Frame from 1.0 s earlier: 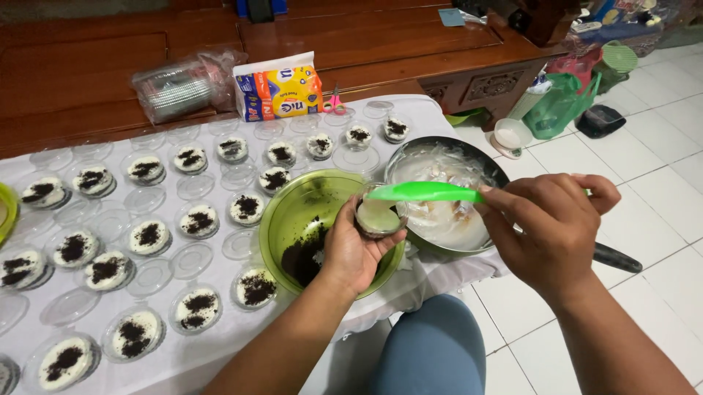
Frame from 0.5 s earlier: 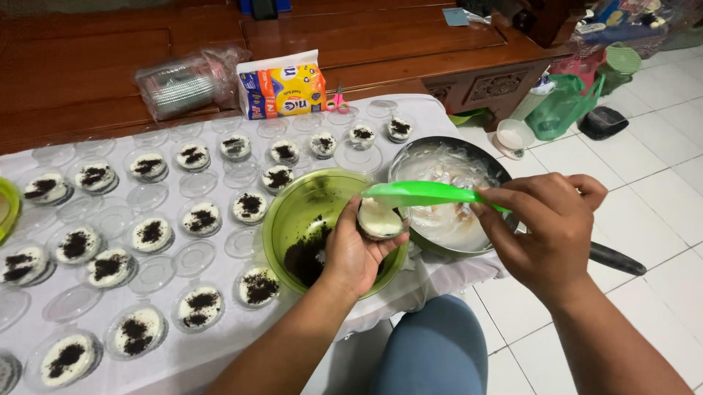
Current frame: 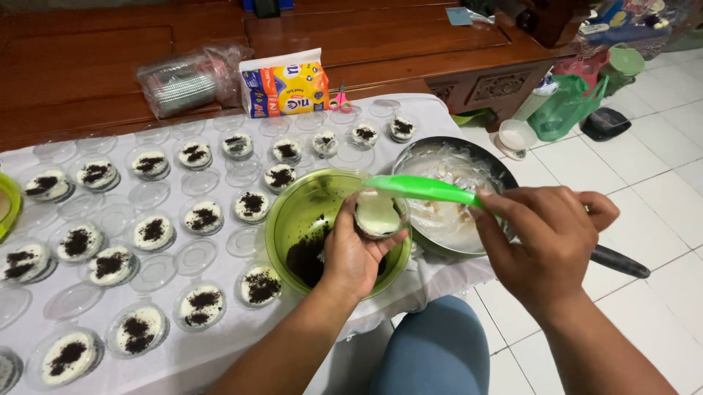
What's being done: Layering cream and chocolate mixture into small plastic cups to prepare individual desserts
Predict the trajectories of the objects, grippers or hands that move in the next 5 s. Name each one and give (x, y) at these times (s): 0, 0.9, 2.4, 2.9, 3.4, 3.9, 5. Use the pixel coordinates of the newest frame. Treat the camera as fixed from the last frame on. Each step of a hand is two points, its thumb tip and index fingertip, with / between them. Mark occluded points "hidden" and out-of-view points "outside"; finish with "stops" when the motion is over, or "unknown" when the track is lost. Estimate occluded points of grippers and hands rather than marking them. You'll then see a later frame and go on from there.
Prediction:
small clear plastic dessert cup: (378, 214) (378, 212) (357, 224) (305, 211) (270, 224) (268, 225) (293, 216)
green plastic serving spoon: (442, 191) (444, 189) (489, 206) (487, 219) (448, 243) stops
metal spoon: hidden hidden (390, 227) (390, 227) (345, 248) (357, 227) (357, 187)
left hand: (355, 195)/(375, 193) (348, 200)/(370, 193) (331, 207)/(353, 203) (281, 202)/(314, 195) (246, 215)/(274, 207) (245, 218)/(269, 211) (268, 206)/(292, 202)
right hand: (480, 195)/(483, 203) (468, 198)/(477, 208) (512, 213)/(509, 212) (502, 219)/(499, 224) (371, 241)/(372, 239) (382, 223)/(383, 218) (400, 192)/(396, 184)

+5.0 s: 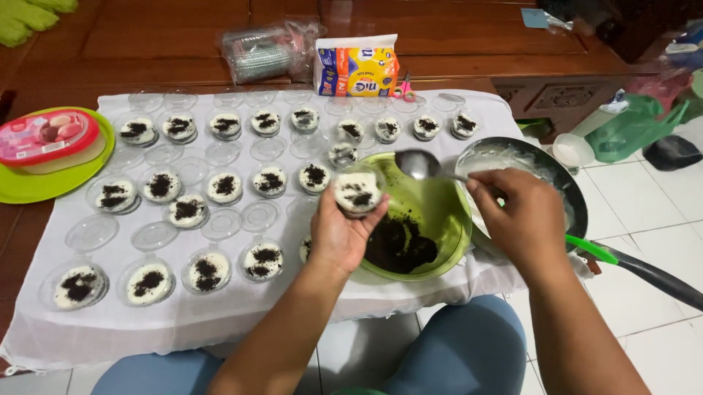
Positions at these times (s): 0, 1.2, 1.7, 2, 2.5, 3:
small clear plastic dessert cup: (357, 193) (372, 198) (370, 199) (373, 201) (377, 201) (360, 200)
metal spoon: (439, 172) (418, 173) (416, 184) (424, 175) (426, 178) (415, 231)
left hand: (336, 180)/(358, 181) (353, 182)/(372, 185) (350, 181)/(373, 184) (353, 185)/(375, 188) (357, 187)/(378, 190) (339, 185)/(362, 187)
right hand: (474, 185)/(472, 177) (460, 190)/(450, 184) (455, 196)/(446, 195) (462, 192)/(455, 190) (459, 198)/(454, 195) (442, 228)/(432, 227)

